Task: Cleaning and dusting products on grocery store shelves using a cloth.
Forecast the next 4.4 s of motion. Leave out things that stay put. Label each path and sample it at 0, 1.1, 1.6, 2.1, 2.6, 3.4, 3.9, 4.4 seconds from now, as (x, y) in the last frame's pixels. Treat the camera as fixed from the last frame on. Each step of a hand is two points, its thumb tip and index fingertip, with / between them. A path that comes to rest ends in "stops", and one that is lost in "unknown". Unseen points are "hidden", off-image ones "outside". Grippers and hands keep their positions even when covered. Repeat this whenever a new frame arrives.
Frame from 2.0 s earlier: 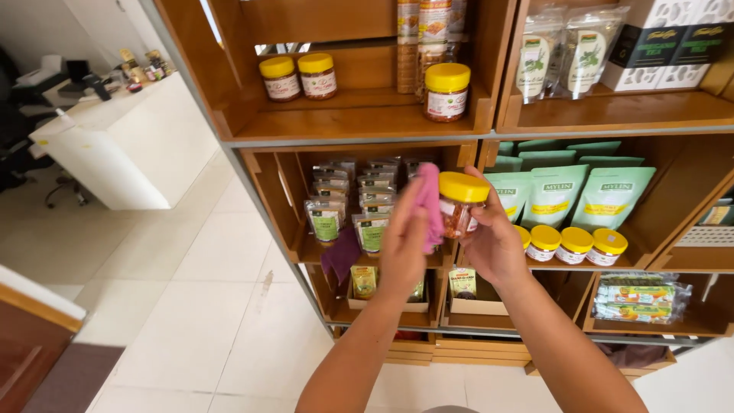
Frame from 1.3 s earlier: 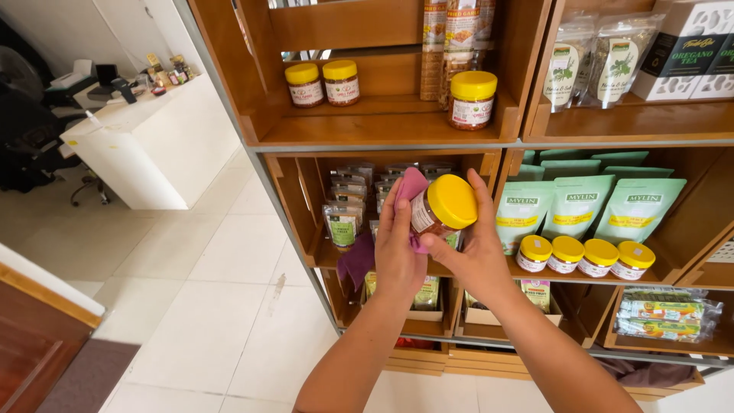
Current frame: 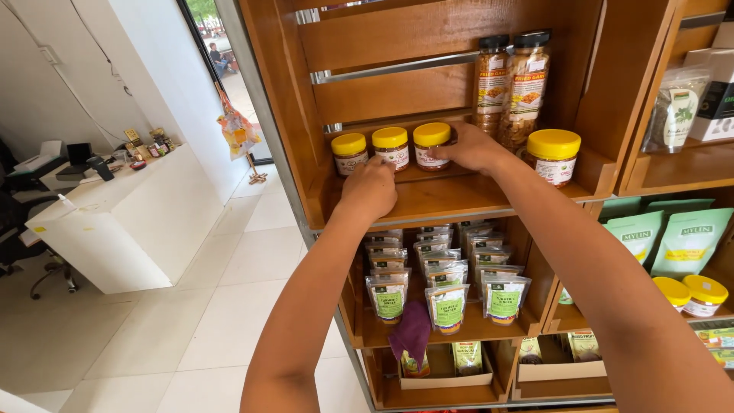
pink cloth: hidden hidden (436, 152) (580, 165) (630, 236) (574, 322) (495, 321) (429, 312)
yellow-lidded chili flakes jar: (552, 157) (552, 157) (548, 164) (562, 189) (596, 262) (605, 281) (508, 276) (445, 254)
left hand: (387, 185)/(392, 173) (389, 187)/(382, 170) (439, 169)/(434, 134) (572, 189)/(580, 156) (638, 267)/(644, 231) (558, 308)/(548, 277) (473, 291)/(469, 259) (405, 271)/(417, 242)
right hand: (430, 154)/(439, 126) (426, 153)/(443, 117) (531, 151)/(558, 118) (542, 219)/(584, 138) (630, 287)/(609, 222) (621, 310)/(624, 250) (522, 324)/(526, 238) (455, 297)/(447, 237)

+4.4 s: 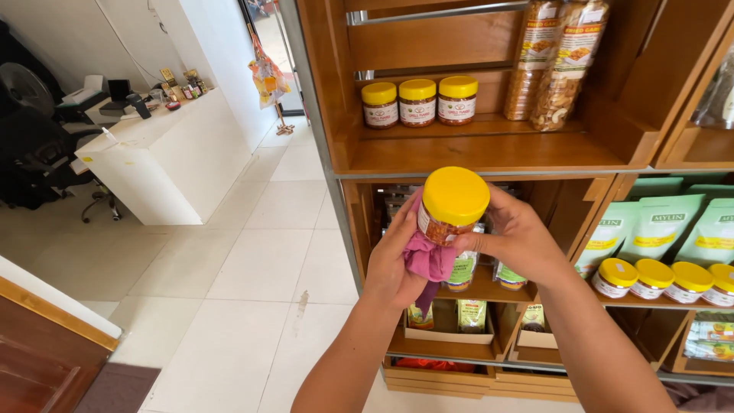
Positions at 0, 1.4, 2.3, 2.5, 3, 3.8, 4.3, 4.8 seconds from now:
pink cloth: (429, 257) (338, 148) (531, 241) (606, 279) (617, 293) (693, 283) (577, 268) (472, 162)
yellow-lidded chili flakes jar: (452, 205) (406, 122) (389, 118) stops
yellow-lidded chili flakes jar: (614, 278) (614, 278) (614, 278) (614, 278) (622, 280) (672, 296) (629, 248) (522, 133)
left hand: (409, 216)/(425, 190) (341, 155)/(334, 123) (531, 246)/(536, 219) (612, 281)/(618, 258) (625, 293)/(621, 275) (679, 290)/(694, 272) (561, 251)/(555, 225) (478, 165)/(464, 119)
right hand: (455, 244)/(454, 186) (395, 133)/(414, 93) (602, 232)/(603, 210) (674, 269)/(674, 251) (614, 291)/(632, 260) (660, 312)/(669, 273) (631, 282)/(664, 216) (509, 166)/(529, 111)

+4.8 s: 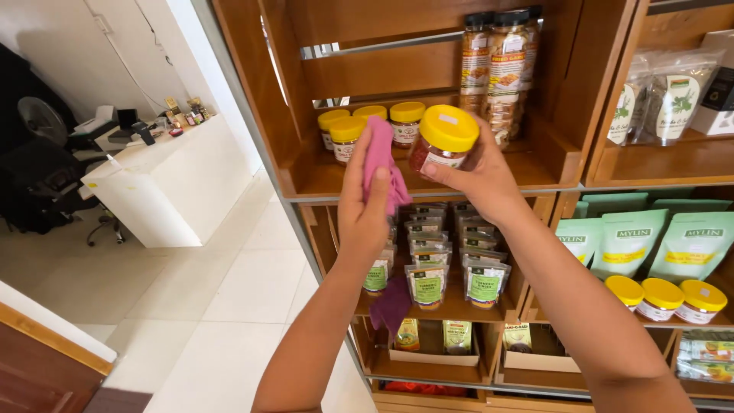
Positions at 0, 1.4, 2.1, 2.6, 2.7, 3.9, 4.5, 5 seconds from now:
pink cloth: (383, 166) (397, 158) (371, 145) (352, 144) (351, 143) (308, 163) (325, 149) (329, 154)
yellow-lidded chili flakes jar: (443, 140) (409, 109) (395, 130) (390, 130) (389, 129) (395, 136) (390, 127) (390, 127)
left hand: (386, 169)/(375, 128) (379, 133)/(381, 109) (367, 141)/(365, 108) (347, 138)/(344, 107) (346, 138)/(343, 108) (299, 157)/(294, 126) (324, 154)/(318, 119) (328, 154)/(322, 121)
right hand: (428, 170)/(448, 119) (398, 117)/(415, 77) (399, 124)/(406, 103) (384, 146)/(407, 98) (384, 145)/(405, 98) (389, 155)/(413, 103) (351, 163)/(349, 139) (354, 165)/(355, 143)

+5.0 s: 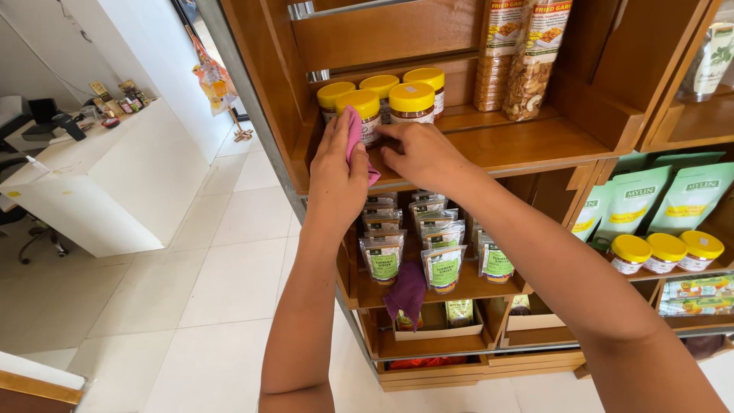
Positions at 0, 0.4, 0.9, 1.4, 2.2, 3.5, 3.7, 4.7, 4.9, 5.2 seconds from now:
pink cloth: (359, 143) (354, 147) (439, 200) (612, 268) (702, 260) (498, 207) (450, 195) (320, 59) (320, 78) (320, 93)
yellow-lidded chili flakes jar: (628, 254) (628, 254) (628, 254) (628, 254) (673, 261) (530, 165) (493, 139) (380, 34) (363, 45) (356, 57)
left hand: (358, 144)/(348, 106) (350, 146)/(340, 105) (430, 209)/(423, 168) (612, 263)/(612, 246) (680, 265)/(709, 249) (485, 210)/(471, 163) (427, 182)/(429, 145) (316, 50)/outside (310, 67)/(293, 12) (313, 86)/(297, 37)
right hand: (385, 154)/(380, 128) (412, 122)/(406, 106) (522, 123)/(525, 90) (651, 238)/(656, 219) (668, 274)/(682, 228) (539, 165)/(546, 108) (508, 139)/(506, 83) (369, 37)/outside (350, 54)/(364, 12) (343, 67)/(371, 19)

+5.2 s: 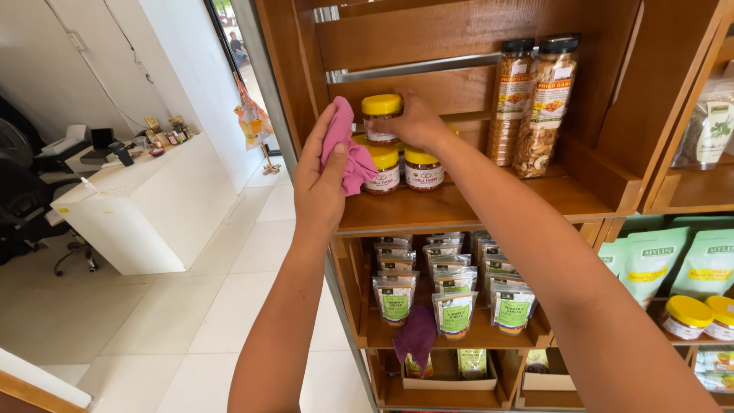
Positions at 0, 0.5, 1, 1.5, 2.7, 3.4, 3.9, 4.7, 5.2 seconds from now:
pink cloth: (347, 149) (410, 181) (688, 331) (700, 350) (611, 338) (475, 296) (447, 214) (389, 164) (390, 170)
yellow-lidded chili flakes jar: (687, 317) (687, 317) (686, 322) (682, 332) (648, 306) (499, 236) (481, 161) (423, 119) (426, 120)
left hand: (342, 144)/(333, 106) (400, 177)/(392, 140) (679, 330)/(693, 310) (706, 354)/(697, 331) (594, 323)/(572, 293) (445, 265)/(440, 230) (450, 207)/(445, 175) (384, 153)/(380, 121) (386, 164)/(382, 131)
right hand: (369, 126)/(397, 89) (425, 133)/(457, 84) (695, 324)/(697, 309) (702, 341)/(729, 309) (669, 341)/(698, 278) (531, 257)/(489, 215) (478, 167)/(474, 136) (411, 117)/(427, 102) (418, 132)/(429, 107)

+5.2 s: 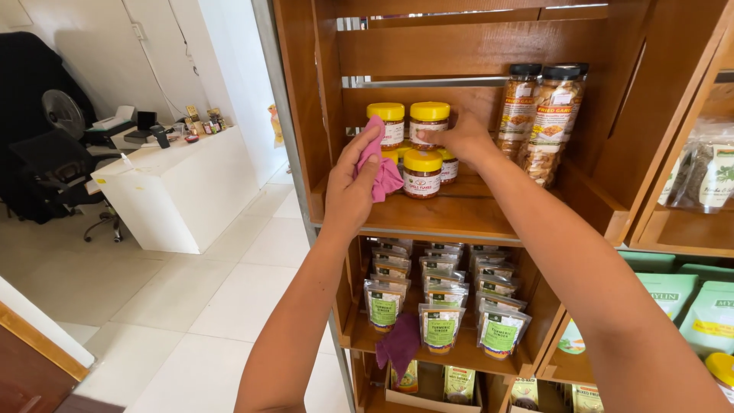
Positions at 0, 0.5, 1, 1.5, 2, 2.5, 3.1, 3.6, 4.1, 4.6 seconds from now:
pink cloth: (380, 164) (386, 188) (510, 308) (685, 403) outside outside (611, 406) (474, 408) (435, 369) (402, 309)
yellow-lidded chili flakes jar: (429, 125) (438, 138) stops
yellow-lidded chili flakes jar: (721, 371) (721, 371) (721, 371) (721, 371) outside outside (604, 396) (500, 371) (485, 353) (472, 285)
left hand: (376, 158)/(376, 127) (380, 183)/(381, 154) (507, 304)/(517, 281) (689, 404)/(681, 370) outside/(714, 396) outside outside/(620, 392) (462, 378)/(467, 353) (435, 369)/(443, 345) (393, 306)/(398, 274)
right hand: (420, 136)/(435, 114) (445, 145)/(481, 107) (577, 319)/(585, 304) outside outside outside/(719, 409) (637, 399)/(604, 381) (476, 397)/(502, 360) (462, 375)/(485, 335) (503, 299)/(454, 274)

